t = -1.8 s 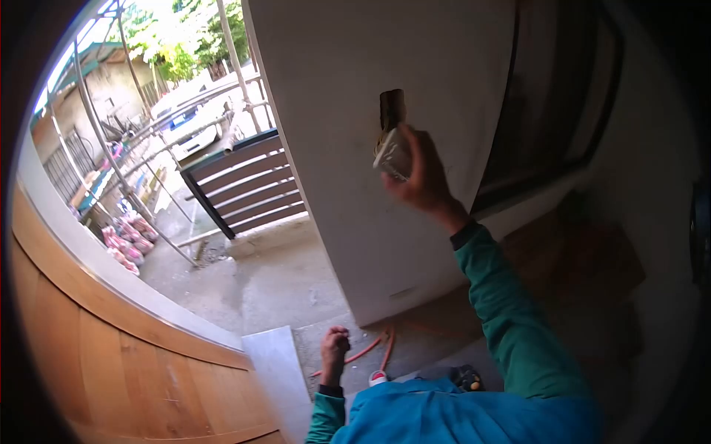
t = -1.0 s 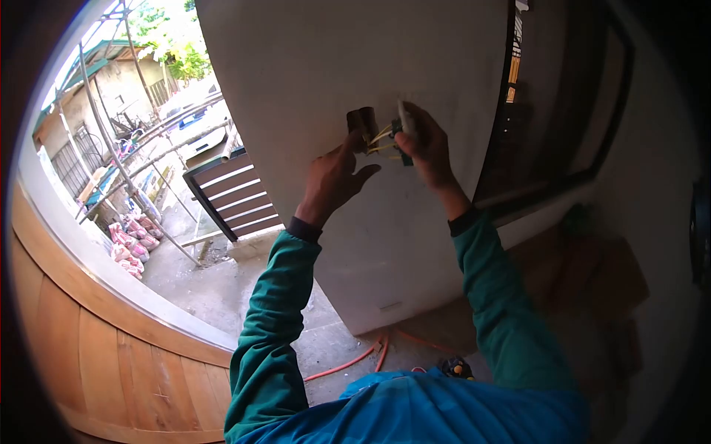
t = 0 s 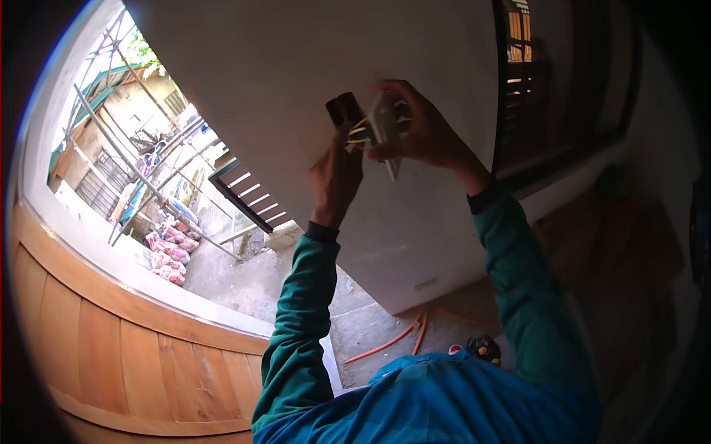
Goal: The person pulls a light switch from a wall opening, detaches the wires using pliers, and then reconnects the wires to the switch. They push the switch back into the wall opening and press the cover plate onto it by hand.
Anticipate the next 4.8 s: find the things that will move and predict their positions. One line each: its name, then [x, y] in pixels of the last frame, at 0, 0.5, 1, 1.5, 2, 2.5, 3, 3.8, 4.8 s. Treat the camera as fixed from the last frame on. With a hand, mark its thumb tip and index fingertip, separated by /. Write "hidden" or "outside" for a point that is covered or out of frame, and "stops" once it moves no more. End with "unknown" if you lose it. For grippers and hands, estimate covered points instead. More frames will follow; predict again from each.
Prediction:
white light switch with wires: [384, 131] [387, 143] [385, 127] [384, 122] [382, 119] [388, 115] [386, 114] [382, 113] [391, 126]
left hand: [352, 151]/[346, 132] [350, 145]/[352, 135] [358, 137]/[351, 125] [348, 133]/[350, 117] [350, 125]/[346, 113] [376, 156]/[351, 129] [389, 158]/[363, 127] [350, 110]/[336, 78] [363, 99]/[355, 74]
right hand: [369, 161]/[376, 90] [376, 174]/[375, 111] [374, 151]/[375, 96] [373, 144]/[376, 86] [367, 139]/[375, 82] [372, 134]/[387, 80] [370, 132]/[386, 74] [364, 129]/[384, 77] [373, 145]/[393, 97]

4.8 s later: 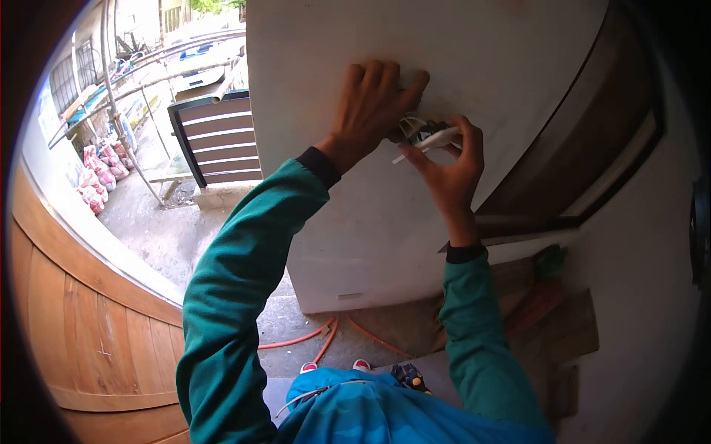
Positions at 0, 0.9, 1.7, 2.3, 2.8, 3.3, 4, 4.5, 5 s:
white light switch with wires: [431, 140] [430, 129] [452, 149] [454, 148] [443, 142] [431, 140] stops
left hand: [412, 98]/[425, 71] [395, 131]/[377, 72] [332, 159]/[337, 146] [375, 163]/[385, 150] [416, 127]/[425, 115] [402, 128]/[417, 118] [412, 120]/[412, 118] [415, 116]/[413, 116] [405, 150]/[408, 157]
right hand: [401, 148]/[448, 115] [406, 138]/[449, 98] [436, 165]/[491, 115] [439, 163]/[487, 116] [425, 159]/[466, 107] [414, 153]/[452, 101] [413, 154]/[448, 102] [414, 154]/[448, 100] [420, 149]/[449, 99]

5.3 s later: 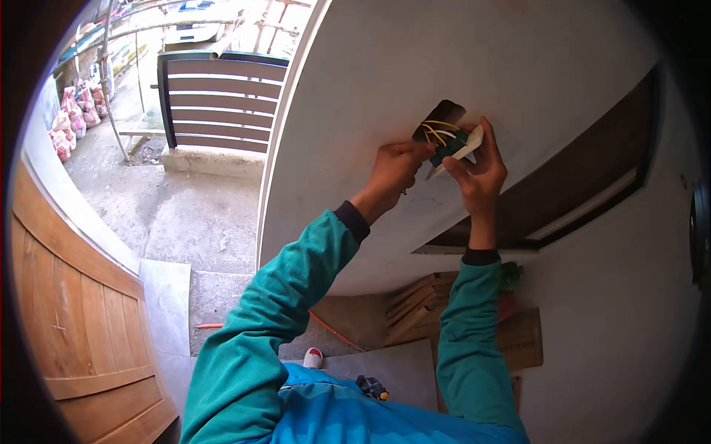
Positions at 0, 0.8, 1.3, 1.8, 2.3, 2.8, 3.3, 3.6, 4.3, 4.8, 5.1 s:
white light switch with wires: [458, 149] [455, 144] [449, 146] [445, 139] [452, 147] [444, 144] [442, 139] [442, 144] [447, 147] [448, 150] [442, 160]
left hand: [430, 147]/[432, 152] [404, 139]/[408, 123] [394, 177]/[393, 132] [399, 173]/[394, 141] [417, 182]/[398, 139] [398, 187]/[395, 155] [404, 159]/[401, 158] [407, 172]/[405, 165] [402, 130]/[419, 111] [403, 134]/[413, 123] [408, 138]/[422, 124]
right hand: [445, 157]/[478, 119] [437, 146]/[484, 116] [425, 146]/[478, 120] [420, 142]/[473, 112] [429, 144]/[481, 122] [414, 148]/[470, 119] [414, 145]/[477, 112] [416, 151]/[474, 116] [421, 154]/[474, 127] [421, 152]/[478, 137] [417, 159]/[470, 149]

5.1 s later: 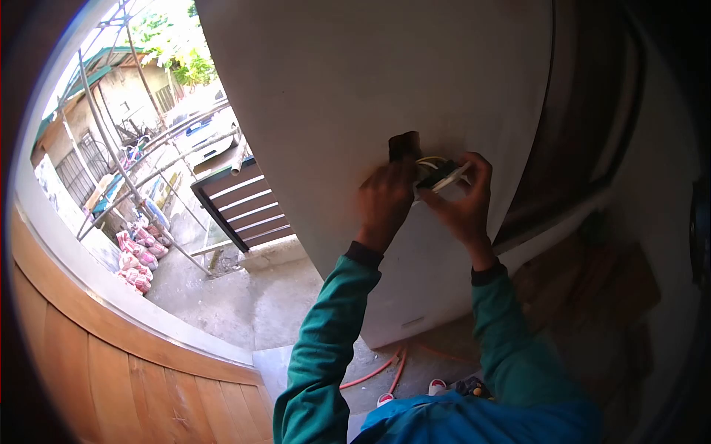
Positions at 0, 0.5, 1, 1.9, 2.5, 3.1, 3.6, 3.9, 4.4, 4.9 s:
white light switch with wires: [442, 179] [467, 189] [417, 216] [422, 208] [452, 164] [436, 160] [424, 164] [430, 163] [436, 166] [468, 168]
left hand: [406, 175]/[408, 156] [417, 182]/[415, 157] [402, 184]/[408, 188] [404, 171]/[413, 177] [396, 176]/[404, 172] [395, 161]/[397, 142] [387, 173]/[377, 161] [415, 210]/[408, 188] [424, 201]/[417, 201] [454, 208]/[438, 207]
right hand: [419, 191]/[462, 152] [451, 204]/[482, 149] [440, 165]/[430, 176] [396, 156]/[408, 155] [439, 181]/[457, 131] [421, 177]/[442, 125] [407, 176]/[428, 130] [413, 173]/[441, 126] [422, 178]/[447, 126] [453, 186]/[493, 124]

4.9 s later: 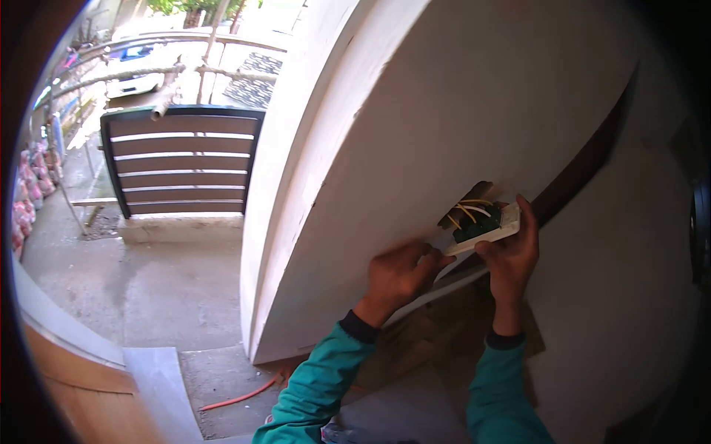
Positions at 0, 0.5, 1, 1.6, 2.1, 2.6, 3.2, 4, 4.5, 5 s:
white light switch with wires: [484, 228] [494, 233] [492, 232] [475, 204] [435, 196] [425, 190] [431, 186] [468, 233] [472, 243] [469, 240]
left hand: [446, 259]/[433, 255] [456, 267]/[438, 272] [450, 266]/[435, 276] [427, 245]/[467, 204] [386, 229]/[455, 162] [379, 221]/[447, 149] [377, 218]/[450, 146] [414, 252]/[417, 248] [407, 258]/[412, 256] [406, 253]/[408, 260]
right hand: [476, 244]/[517, 196] [494, 249]/[533, 203] [488, 249]/[533, 202] [443, 214]/[484, 181] [415, 222]/[474, 162] [409, 210]/[465, 156] [413, 211]/[471, 158] [458, 241]/[486, 209] [510, 230]/[492, 222] [512, 226]/[491, 217]

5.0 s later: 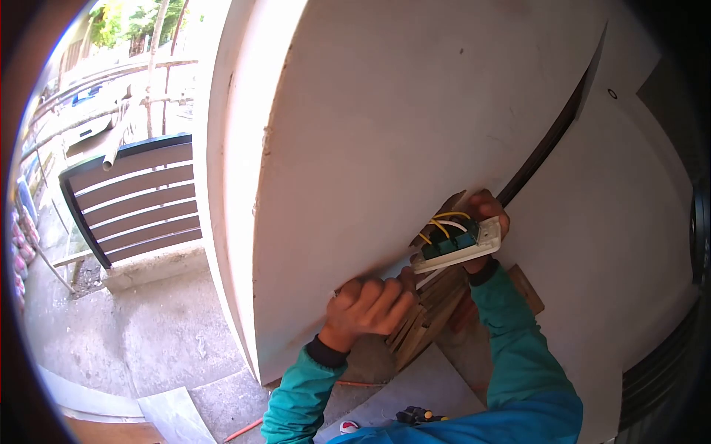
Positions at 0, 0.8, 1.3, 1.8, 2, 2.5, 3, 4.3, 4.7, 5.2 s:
white light switch with wires: [458, 246] [453, 231] [426, 227] [402, 213] [401, 209] [416, 198] [410, 205] [479, 233] [478, 246] [471, 235]
left hand: [393, 277]/[397, 283] [400, 269]/[404, 264] [388, 270]/[461, 210] [356, 249]/[424, 183] [361, 241]/[430, 172] [365, 230]/[444, 149] [366, 244]/[442, 159] [440, 267]/[442, 265] [444, 282]/[450, 275] [396, 256]/[400, 243]
right hand: [500, 219]/[476, 212] [416, 244]/[477, 197] [383, 245]/[444, 182] [378, 238]/[432, 174] [379, 231]/[436, 166] [387, 226]/[455, 155] [384, 237]/[449, 166] [431, 235]/[485, 180] [482, 284]/[504, 209] [488, 207]/[484, 192]

